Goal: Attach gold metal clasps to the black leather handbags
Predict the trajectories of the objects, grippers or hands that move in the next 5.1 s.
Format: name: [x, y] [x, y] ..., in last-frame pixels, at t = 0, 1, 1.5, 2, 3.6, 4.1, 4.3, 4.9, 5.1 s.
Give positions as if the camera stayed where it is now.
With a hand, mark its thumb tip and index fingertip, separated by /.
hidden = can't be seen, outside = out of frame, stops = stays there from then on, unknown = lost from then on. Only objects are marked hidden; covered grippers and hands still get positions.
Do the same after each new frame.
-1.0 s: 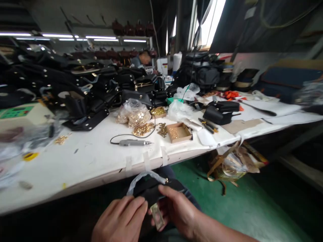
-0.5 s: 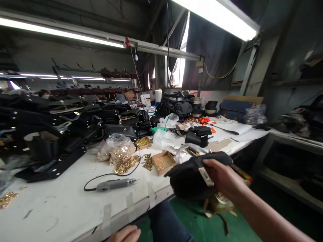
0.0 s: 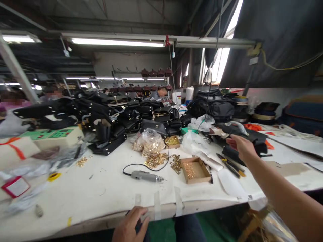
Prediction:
black leather handbag with gold clasp: [246, 140] hidden hidden hidden [220, 139] stops
black leather handbag with wrapped handle: [102, 130] [102, 130] [101, 131] [100, 131] outside [152, 220] [157, 219] [151, 225] [151, 229]
left hand: [144, 212]/[145, 210] outside [103, 144]/[103, 137] [101, 134]/[101, 133] outside [140, 210]/[139, 208] [143, 205]/[145, 202] [142, 214]/[140, 205] [141, 218]/[139, 210]

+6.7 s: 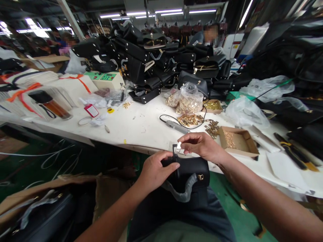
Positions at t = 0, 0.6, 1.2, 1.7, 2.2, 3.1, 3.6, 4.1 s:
black leather handbag with wrapped handle: [186, 176] [188, 182] [189, 184] [190, 184] [191, 184] [189, 192] stops
gold metal clasp: [178, 147] [178, 152] [179, 154] [180, 154] [181, 156] [187, 166] [187, 167] [186, 170]
left hand: [177, 164]/[176, 156] [178, 164]/[180, 159] [180, 164]/[179, 164] [181, 162]/[182, 161] [181, 162]/[182, 163] [184, 171]/[187, 171] [182, 172]/[186, 172] [182, 174]/[186, 173]
right hand: [180, 147]/[178, 145] [181, 150]/[177, 150] [183, 151]/[178, 150] [182, 151]/[178, 151] [182, 156]/[181, 156] [186, 171]/[186, 170] [186, 171]/[186, 172] [187, 176]/[188, 174]

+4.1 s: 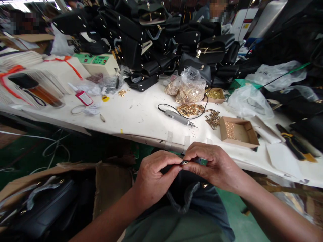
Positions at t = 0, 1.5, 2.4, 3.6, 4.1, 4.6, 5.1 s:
black leather handbag with wrapped handle: [186, 185] [185, 184] [184, 189] [163, 225] outside [177, 219] [182, 213]
gold metal clasp: [184, 162] [183, 155] [183, 163] [161, 185] [163, 184] [174, 167] [178, 159]
left hand: [179, 165]/[183, 165] [180, 160]/[178, 166] [177, 166]/[180, 170] [157, 190]/[157, 198] [146, 191]/[155, 172] [171, 176]/[173, 170] [178, 167]/[176, 172]
right hand: [184, 168]/[186, 166] [183, 157]/[186, 160] [183, 167]/[182, 168] [166, 188]/[174, 204] [168, 182]/[183, 195] [179, 170]/[199, 176] [180, 170]/[184, 169]

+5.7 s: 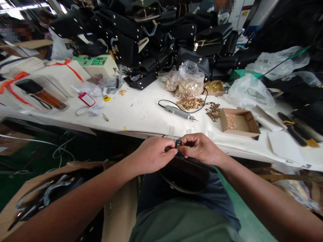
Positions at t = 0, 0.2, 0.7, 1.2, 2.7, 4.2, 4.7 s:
black leather handbag with wrapped handle: [185, 172] [183, 170] [182, 164] [180, 172] [185, 160] [186, 156] [186, 156]
gold metal clasp: [179, 143] [180, 140] [179, 136] [178, 139] [182, 146] [184, 136] [184, 135]
left hand: [176, 152]/[172, 158] [177, 147]/[177, 149] [180, 142]/[176, 148] [179, 145]/[176, 151] [181, 150]/[177, 149] [181, 139]/[183, 137] [182, 143]/[186, 140]
right hand: [177, 152]/[182, 153] [179, 149]/[183, 150] [181, 136]/[182, 140] [180, 147]/[178, 143] [185, 147]/[181, 147] [187, 133]/[183, 134] [186, 133]/[183, 134]

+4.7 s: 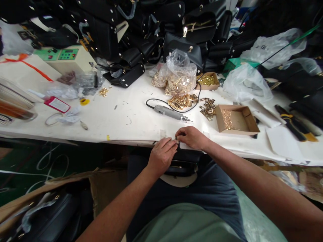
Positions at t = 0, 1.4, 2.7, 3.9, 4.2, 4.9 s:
black leather handbag with wrapped handle: [181, 165] [177, 163] [174, 164] [174, 162] stops
small gold backing plate: hidden hidden [207, 113] [178, 139] stops
right hand: [179, 138]/[176, 139] [181, 141]/[179, 139] [208, 116]/[210, 116] [178, 140]/[179, 139] stops

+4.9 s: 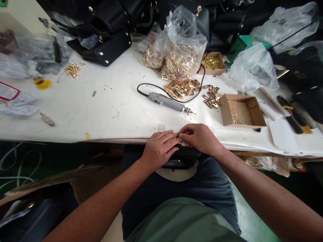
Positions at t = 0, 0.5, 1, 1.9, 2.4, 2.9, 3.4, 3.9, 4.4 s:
left hand: [178, 147]/[181, 142] [177, 147]/[180, 143] [177, 147]/[180, 142] [179, 146]/[179, 141] [176, 147]/[178, 128] [179, 146]/[180, 138] stops
right hand: [181, 137]/[179, 137] [181, 135]/[179, 135] [182, 136]/[179, 133] [182, 136]/[178, 134] [181, 142]/[177, 133] [180, 144]/[179, 135] [183, 143]/[178, 134] stops

